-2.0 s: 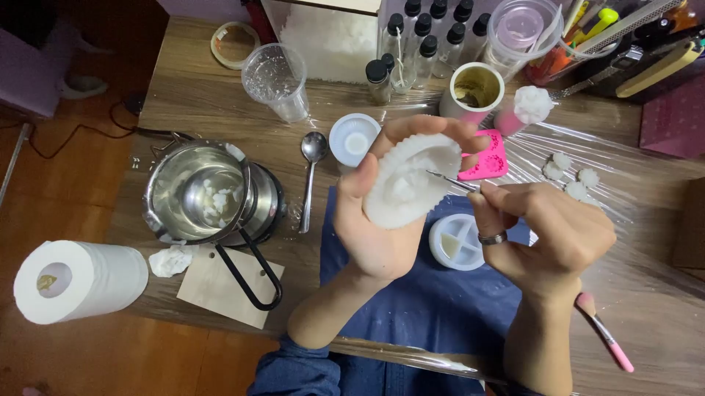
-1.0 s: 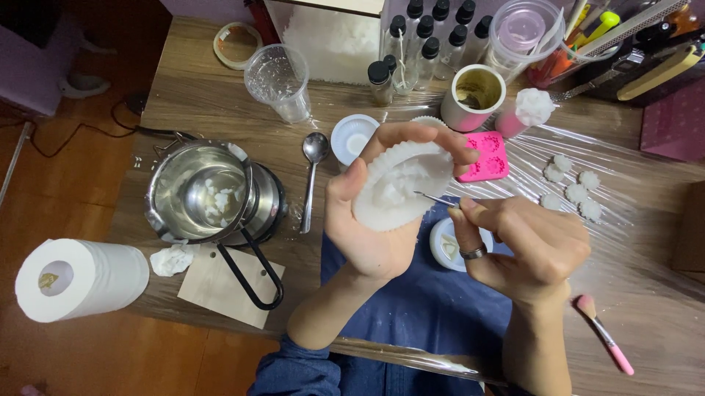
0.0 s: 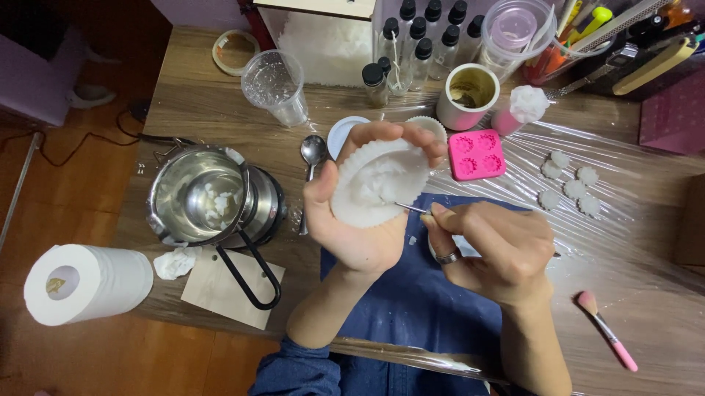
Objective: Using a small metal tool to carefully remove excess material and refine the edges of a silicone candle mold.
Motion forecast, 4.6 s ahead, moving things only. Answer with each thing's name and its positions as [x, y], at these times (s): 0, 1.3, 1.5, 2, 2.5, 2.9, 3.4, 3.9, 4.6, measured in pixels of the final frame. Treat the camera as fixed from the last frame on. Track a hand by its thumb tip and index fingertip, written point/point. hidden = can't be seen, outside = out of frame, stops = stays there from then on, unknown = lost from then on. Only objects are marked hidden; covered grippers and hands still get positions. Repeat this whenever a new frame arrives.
white fluted silicone cup mold: [380, 183] [384, 191] [382, 193] [395, 179] [408, 189] [389, 194] [380, 193] [447, 156] [424, 179]
thin metal sculpting tool: [421, 210] [431, 206] [427, 209] [439, 205] [462, 205] [443, 210] [422, 218] [488, 192] [479, 190]
white wax scrap: [383, 187] [378, 196] [376, 197] [391, 184] [406, 194] [387, 197] [377, 199] [443, 165] [426, 180]
left hand: [330, 166]/[398, 142] [335, 184]/[401, 149] [329, 184]/[395, 154] [331, 182]/[375, 102] [374, 177]/[427, 136] [342, 186]/[395, 157] [327, 182]/[379, 156] [398, 149]/[462, 86] [388, 151]/[438, 136]
right hand: [438, 210]/[447, 226] [449, 202]/[457, 223] [444, 206]/[455, 227] [453, 209]/[459, 221] [478, 204]/[486, 224] [451, 209]/[462, 229] [433, 220]/[440, 230] [502, 192]/[510, 209] [495, 190]/[506, 212]

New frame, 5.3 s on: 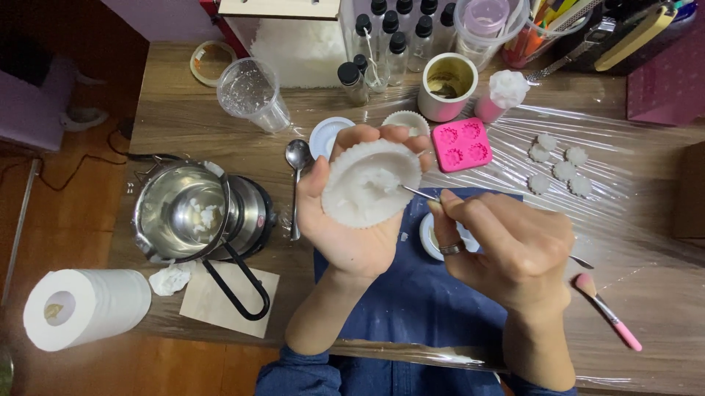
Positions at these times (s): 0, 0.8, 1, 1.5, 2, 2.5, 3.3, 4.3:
white fluted silicone cup mold: [371, 184] [390, 173] [415, 172] [394, 183] [376, 184] [372, 182] [385, 174] [384, 182]
thin metal sculpting tool: [430, 197] [439, 194] [463, 189] [448, 197] [424, 206] [414, 204] [433, 193] [448, 192]
white wax scrap: [377, 184] [393, 176] [421, 170] [400, 179] [382, 180] [374, 180] [382, 176] [383, 188]
left hand: [323, 159]/[374, 140] [322, 164]/[335, 80] [354, 152]/[423, 91] [343, 164]/[406, 139] [324, 169]/[382, 141] [304, 196]/[348, 112] [337, 148]/[382, 93] [331, 174]/[386, 136]
right hand: [446, 196]/[455, 215] [450, 200]/[460, 218] [493, 190]/[494, 215] [465, 190]/[479, 224] [438, 204]/[447, 226] [423, 212]/[425, 217] [445, 197]/[457, 215] [462, 191]/[473, 210]

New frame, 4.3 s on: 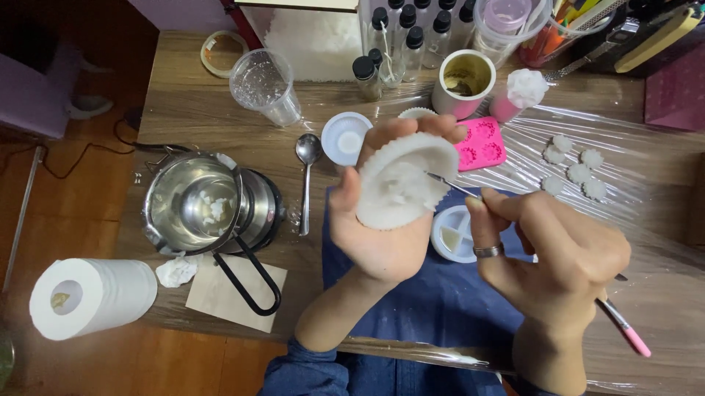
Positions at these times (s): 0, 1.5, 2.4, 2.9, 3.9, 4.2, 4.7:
white fluted silicone cup mold: [407, 180] [377, 191] [424, 181] [393, 183] [383, 170] [363, 176] [380, 188]
thin metal sculpting tool: [466, 191] [423, 215] [468, 205] [432, 208] [402, 230] [445, 217] [418, 219]
white wax scrap: [405, 186] [376, 197] [423, 189] [389, 191] [377, 180] [362, 186] [378, 198]
left hand: [351, 170]/[411, 132] [310, 190]/[362, 153] [380, 156]/[450, 125] [338, 173]/[395, 138] [318, 166]/[373, 126] [294, 179]/[352, 133] [316, 192]/[371, 149]
right hand: [480, 191]/[491, 211] [439, 218]/[445, 234] [477, 207]/[492, 226] [445, 211]/[458, 227] [419, 240]/[426, 246] [462, 220]/[470, 235] [429, 229]/[432, 229]

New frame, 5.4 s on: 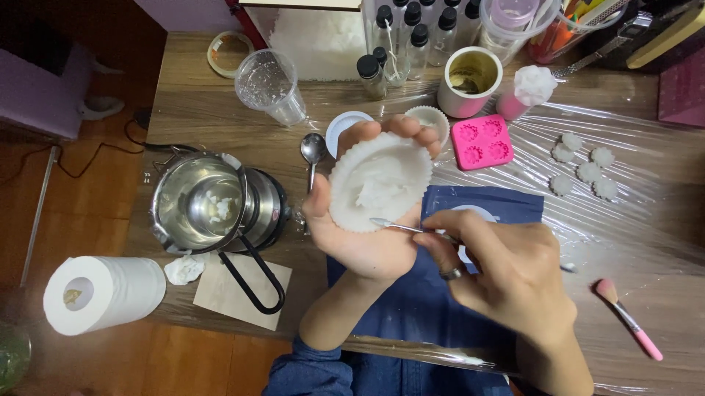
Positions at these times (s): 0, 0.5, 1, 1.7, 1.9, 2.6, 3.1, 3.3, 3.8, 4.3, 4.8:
thin metal sculpting tool: [413, 229] [418, 210] [415, 202] [415, 194] [419, 200] [396, 228] [404, 212] [412, 209] [427, 213] [433, 202] [452, 204]
white wax scrap: [380, 191] [393, 187] [386, 180] [386, 179] [382, 187] [374, 190] [377, 185] [374, 194] [378, 192] [390, 182] [390, 178]
left hand: [319, 179]/[376, 137] [334, 171]/[388, 129] [329, 169]/[373, 125] [329, 173]/[368, 125] [327, 188]/[364, 137] [315, 191]/[351, 135] [325, 196]/[350, 139] [318, 202]/[352, 149] [320, 184]/[363, 132] [333, 173]/[382, 124] [329, 170]/[382, 126]
right hand: [425, 236]/[434, 228] [428, 217]/[446, 231] [427, 208]/[439, 220] [428, 205]/[443, 217] [431, 211]/[449, 226] [421, 249]/[415, 241] [423, 230]/[425, 234] [427, 230]/[426, 223] [448, 227]/[445, 228] [449, 211]/[449, 214] [468, 211]/[472, 219]

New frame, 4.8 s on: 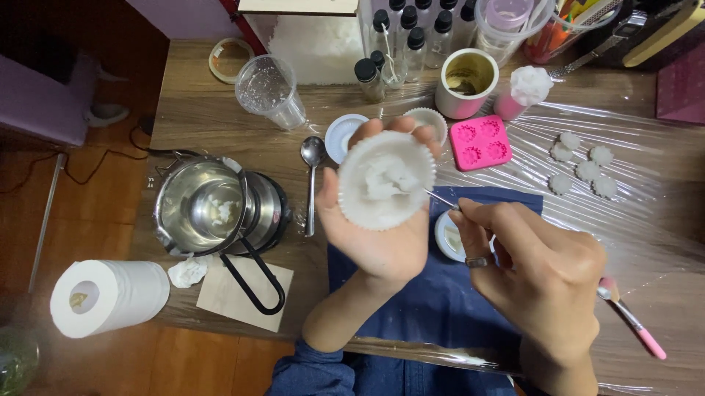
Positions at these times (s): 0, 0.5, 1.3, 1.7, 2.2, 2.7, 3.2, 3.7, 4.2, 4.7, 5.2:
white fluted silicone cup mold: [386, 180] [397, 181] [404, 188] [409, 188] [410, 190] [409, 186] [412, 186] [412, 186] [404, 178] [403, 180] [434, 192]
thin metal sculpting tool: [449, 204] [455, 190] [449, 195] [453, 196] [453, 198] [448, 196] [447, 197] [427, 222] [464, 193] [439, 222] [476, 242]
white wax scrap: [387, 178] [396, 180] [403, 190] [412, 190] [412, 191] [410, 188] [411, 187] [411, 196] [408, 184] [407, 179] [439, 192]
left hand: [327, 171]/[377, 127] [342, 162]/[390, 126] [352, 169]/[410, 138] [359, 169]/[418, 138] [364, 169]/[422, 139] [360, 168]/[419, 135] [367, 165]/[426, 134] [363, 157]/[431, 132] [355, 146]/[412, 122] [353, 150]/[406, 125] [398, 158]/[456, 142]
right hand: [465, 210]/[469, 218] [476, 198]/[477, 210] [474, 194]/[473, 217] [486, 198]/[466, 205] [480, 197]/[468, 203] [477, 198]/[465, 202] [478, 203]/[464, 204] [449, 226]/[442, 223] [499, 193]/[485, 198] [473, 218]/[456, 226] [451, 207]/[453, 188]

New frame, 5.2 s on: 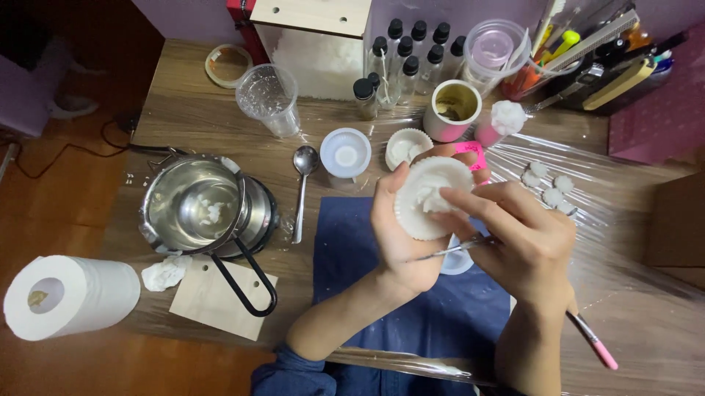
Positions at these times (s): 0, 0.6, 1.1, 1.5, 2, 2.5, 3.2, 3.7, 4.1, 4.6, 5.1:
white fluted silicone cup mold: [433, 197] [434, 189] [429, 173] [388, 145] [389, 139] [364, 152] [406, 183] [388, 192] [380, 196] [378, 195] [407, 208]
thin metal sculpting tool: [468, 244] [490, 236] [486, 214] [253, 248] [193, 206] [476, 185] [471, 185] [433, 193] [426, 202] [421, 205] [447, 225]
white wax scrap: [434, 199] [462, 188] [486, 166] [250, 201] [233, 203] [218, 205] stops
left hand: [401, 165]/[455, 153] [403, 152]/[449, 140] [402, 144]/[441, 126] [398, 146]/[364, 124] [356, 116]/[386, 93] [322, 130]/[369, 99] [345, 160]/[405, 127] [348, 172]/[395, 144] [339, 177]/[389, 153] [334, 174]/[385, 153] [359, 195]/[382, 94]
right hand: [446, 212]/[449, 195] [469, 190]/[479, 186] [488, 160]/[495, 164] [276, 201]/[238, 187] [193, 195]/[196, 196] [482, 191]/[483, 179] [491, 187]/[481, 189] [453, 200]/[452, 212] [445, 207]/[446, 222] [444, 211]/[440, 223] [480, 222]/[463, 232]

